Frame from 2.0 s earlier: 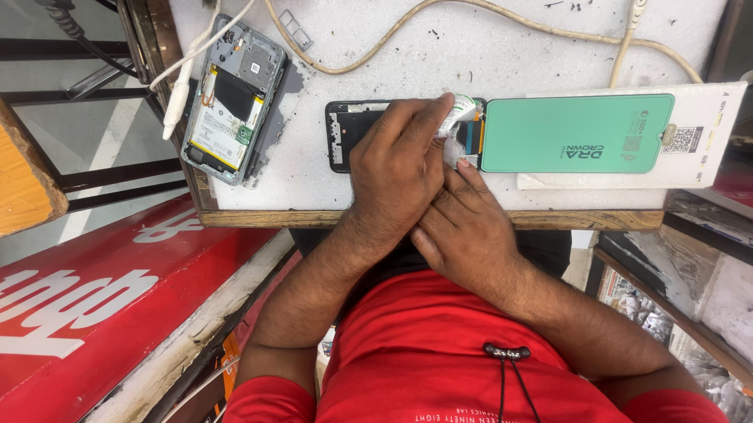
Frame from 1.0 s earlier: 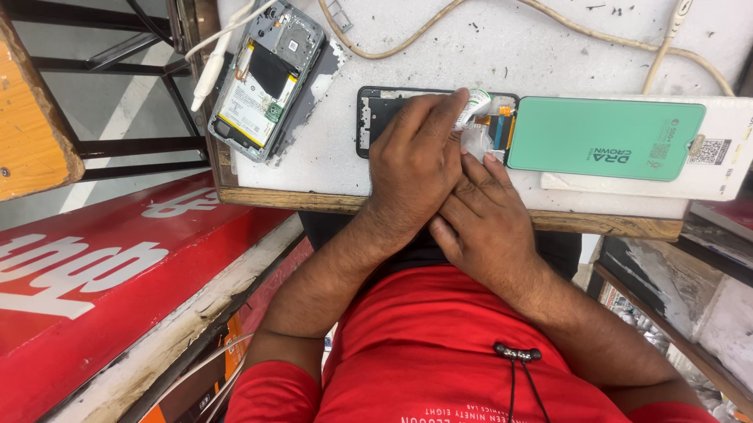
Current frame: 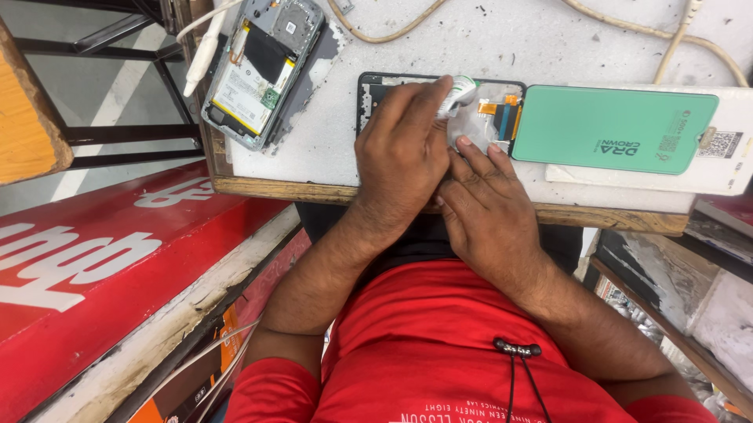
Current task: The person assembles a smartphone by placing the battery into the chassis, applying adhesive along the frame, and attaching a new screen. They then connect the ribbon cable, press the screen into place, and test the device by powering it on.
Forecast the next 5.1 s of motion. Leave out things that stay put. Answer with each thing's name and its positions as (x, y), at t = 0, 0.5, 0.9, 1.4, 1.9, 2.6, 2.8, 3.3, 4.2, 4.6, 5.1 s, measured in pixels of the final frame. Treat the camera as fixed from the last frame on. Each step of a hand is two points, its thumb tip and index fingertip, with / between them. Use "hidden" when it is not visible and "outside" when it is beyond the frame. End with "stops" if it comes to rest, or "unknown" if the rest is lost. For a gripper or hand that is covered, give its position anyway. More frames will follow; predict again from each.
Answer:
white glue tube with green nozzle: (455, 95) (457, 102) (455, 102) (443, 99) (433, 100) (420, 98) (414, 99) (413, 99) (385, 96) (373, 95) (357, 94)
left hand: (439, 109)/(442, 80) (443, 117)/(445, 88) (441, 119)/(442, 87) (430, 117)/(431, 85) (421, 116)/(420, 87) (407, 115)/(406, 86) (404, 114)/(400, 86) (400, 114)/(398, 85) (375, 110)/(370, 83) (362, 107)/(356, 84) (347, 111)/(340, 84)

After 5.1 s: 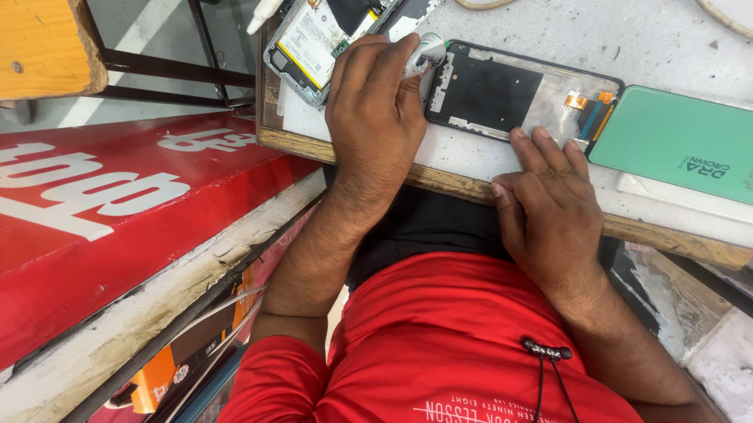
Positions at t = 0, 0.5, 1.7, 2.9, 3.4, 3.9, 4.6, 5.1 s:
white glue tube with green nozzle: (424, 55) (425, 61) (553, 128) (533, 129) (514, 129) (501, 128) (471, 122) (483, 127)
left hand: (407, 72)/(410, 40) (408, 83)/(406, 45) (563, 147)/(557, 115) (539, 138)/(535, 118) (522, 136)/(518, 119) (509, 134)/(506, 117) (481, 132)/(474, 112) (490, 136)/(482, 113)
right hand: (496, 183)/(505, 183) (494, 181)/(503, 181) (499, 239)/(510, 236) (515, 224)/(539, 175) (514, 228)/(541, 176) (514, 228)/(540, 180) (521, 231)/(544, 185) (501, 212)/(516, 195)

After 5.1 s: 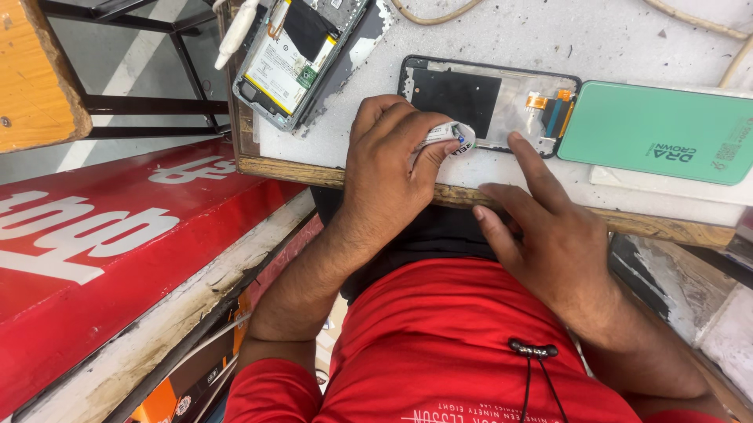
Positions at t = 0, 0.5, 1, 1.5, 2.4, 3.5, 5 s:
white glue tube with green nozzle: (447, 134) (445, 132) (433, 131) (418, 132) (392, 133) (384, 125) (383, 138)
left hand: (455, 141)/(444, 121) (453, 139)/(443, 119) (436, 137)/(429, 120) (425, 137)/(415, 122) (401, 138)/(391, 124) (375, 134)/(376, 111) (374, 150)/(375, 124)

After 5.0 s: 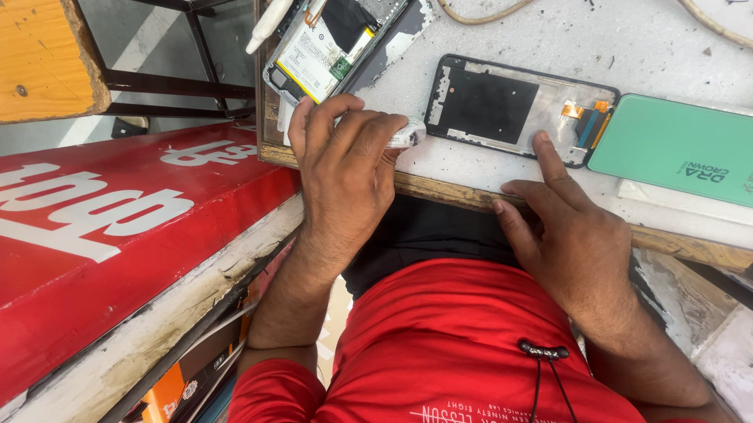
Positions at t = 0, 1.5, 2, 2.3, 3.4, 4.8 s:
white glue tube with green nozzle: (407, 134) (392, 119) (467, 156) (441, 113) (481, 79) (436, 78)
left hand: (395, 145)/(401, 119) (395, 124)/(388, 99) (471, 169)/(475, 122) (441, 130)/(441, 90) (467, 84)/(476, 60) (408, 95)/(429, 64)
right hand: (497, 210)/(515, 195) (515, 209)/(524, 200) (604, 244)/(581, 241) (690, 188)/(724, 179) (542, 235)/(548, 236) (532, 230)/(534, 229)

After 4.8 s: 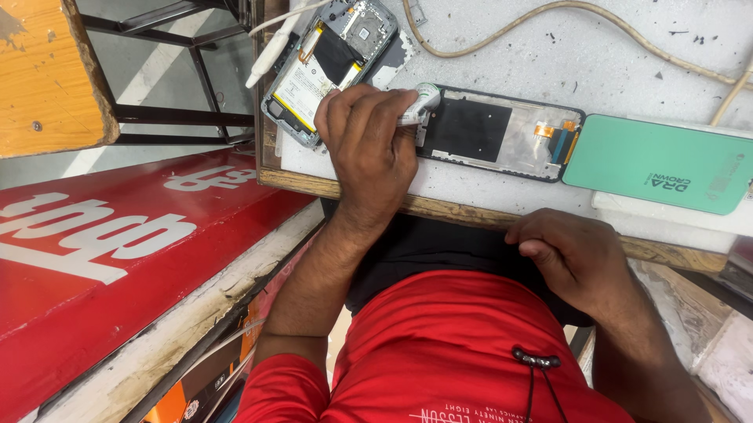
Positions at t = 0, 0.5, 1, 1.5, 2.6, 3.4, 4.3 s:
white glue tube with green nozzle: (419, 105) (406, 103) (402, 108) (399, 107) (395, 96) (534, 166) (519, 166)
left hand: (394, 120)/(410, 93) (384, 119)/(397, 91) (387, 120)/(392, 97) (384, 120)/(389, 94) (393, 104)/(385, 81) (530, 178)/(537, 149) (517, 177)/(522, 150)
right hand: (517, 244)/(520, 242) (521, 243)/(524, 241) (526, 246)/(530, 246) (521, 246)/(524, 242) (526, 250)/(530, 249) (530, 275)/(538, 273) (527, 275)/(529, 270)

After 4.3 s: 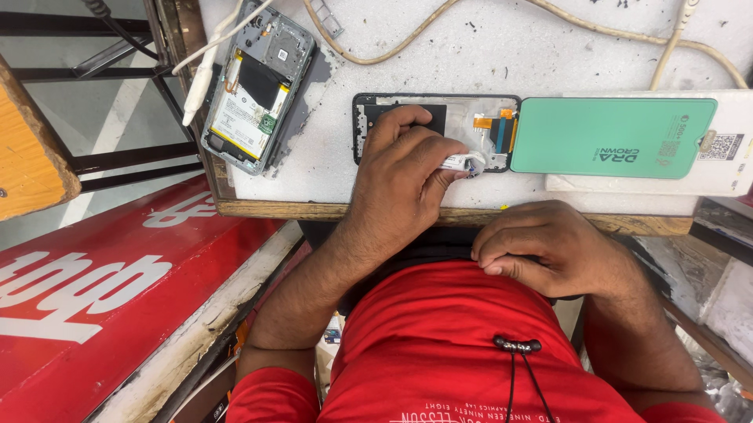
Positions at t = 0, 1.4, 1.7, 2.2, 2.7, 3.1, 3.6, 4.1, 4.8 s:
white glue tube with green nozzle: (462, 163) (429, 164) (420, 165) (359, 152) (377, 175) (382, 173) (372, 174) (364, 175) (344, 177)
left hand: (463, 174)/(462, 147) (426, 170)/(428, 152) (418, 169)/(418, 153) (369, 153)/(358, 133) (378, 175)/(373, 160) (380, 174)/(379, 160) (367, 173)/(367, 161) (357, 175)/(358, 161) (347, 174)/(338, 159)
right hand: (487, 271)/(490, 265) (495, 270)/(498, 263) (500, 262)/(504, 258) (510, 262)/(523, 260) (529, 260)/(542, 259) (515, 244)/(517, 246) (528, 257)/(543, 257) (516, 251)/(518, 249) (525, 253)/(529, 247)

